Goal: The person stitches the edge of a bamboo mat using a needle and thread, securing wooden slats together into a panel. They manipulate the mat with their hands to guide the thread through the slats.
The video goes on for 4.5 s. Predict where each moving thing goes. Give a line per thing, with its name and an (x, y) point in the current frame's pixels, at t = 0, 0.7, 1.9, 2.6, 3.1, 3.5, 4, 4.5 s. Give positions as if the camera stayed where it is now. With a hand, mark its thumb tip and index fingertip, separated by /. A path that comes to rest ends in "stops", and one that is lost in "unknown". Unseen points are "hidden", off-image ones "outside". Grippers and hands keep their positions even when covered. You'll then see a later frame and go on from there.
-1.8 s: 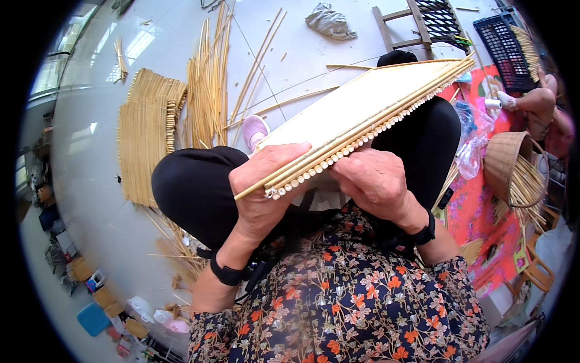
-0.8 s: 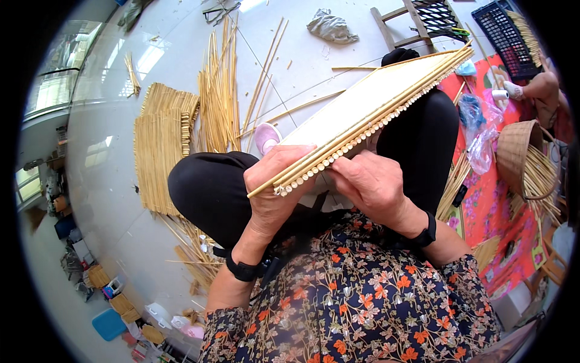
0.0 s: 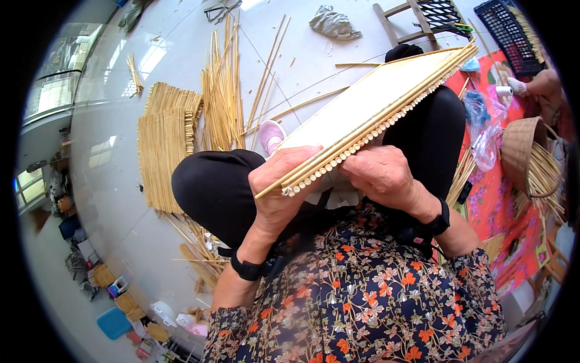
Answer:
bamboo slat mat panel: (364, 111) (364, 109) (337, 85) (338, 86) (337, 87) (338, 87) (348, 104) (346, 110)
needle with thread: hidden (340, 163) (324, 148) (303, 137) (305, 148) (306, 144) (321, 164) (326, 170)
left hand: (320, 170)/(316, 154) (318, 164)/(315, 149) (282, 134)/(262, 118) (288, 139)/(269, 118) (287, 133)/(268, 118) (290, 137)/(272, 120) (301, 160)/(295, 139) (305, 167)/(303, 149)
right hand: (350, 169)/(351, 170) (348, 171)/(344, 161) (333, 149)/(334, 147) (322, 142)/(320, 139) (321, 155)/(323, 155) (322, 149)/(320, 147) (331, 164)/(325, 161) (336, 173)/(331, 167)

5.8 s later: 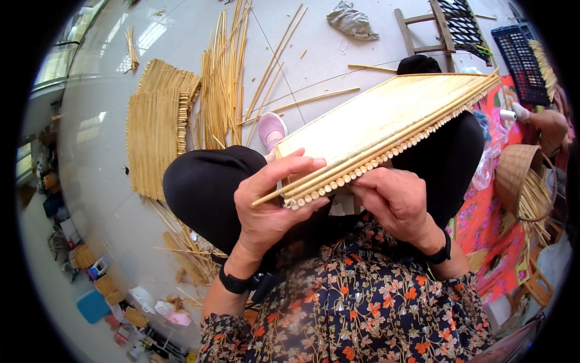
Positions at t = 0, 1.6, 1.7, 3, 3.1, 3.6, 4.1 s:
bamboo slat mat panel: (375, 130) (361, 91) (361, 91) (374, 105) (373, 105) (374, 106) (378, 112)
needle with thread: hidden (329, 147) (328, 146) hidden hidden hidden (352, 176)
left hand: (325, 198)/(314, 161) (293, 155)/(279, 124) (292, 154)/(279, 123) (317, 170)/(313, 144) (319, 172)/(315, 144) (323, 175)/(321, 150) (331, 183)/(328, 155)
right hand: (356, 191)/(354, 181) (348, 155)/(348, 157) (347, 155)/(347, 156) (350, 161)/(349, 152) (351, 160)/(348, 152) (353, 162)/(349, 154) (367, 171)/(361, 159)

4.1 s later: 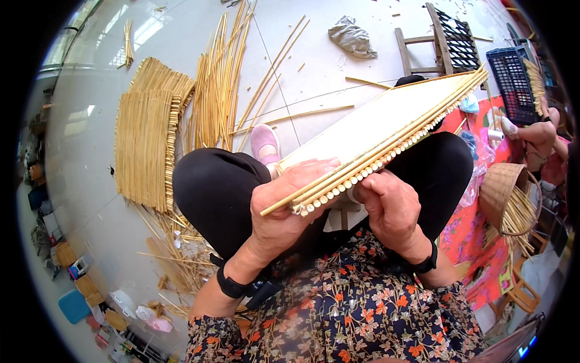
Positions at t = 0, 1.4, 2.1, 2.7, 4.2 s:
bamboo slat mat panel: (381, 136) (387, 141) (387, 146) (387, 146) (379, 136)
left hand: (331, 200)/(331, 174) (340, 212)/(333, 165) (347, 234)/(347, 196) (347, 224)/(341, 195) (332, 204)/(323, 183)
right hand: (365, 190)/(363, 179) (365, 196)/(370, 187) (371, 204)/(377, 197) (371, 202)/(375, 196) (357, 190)/(361, 179)

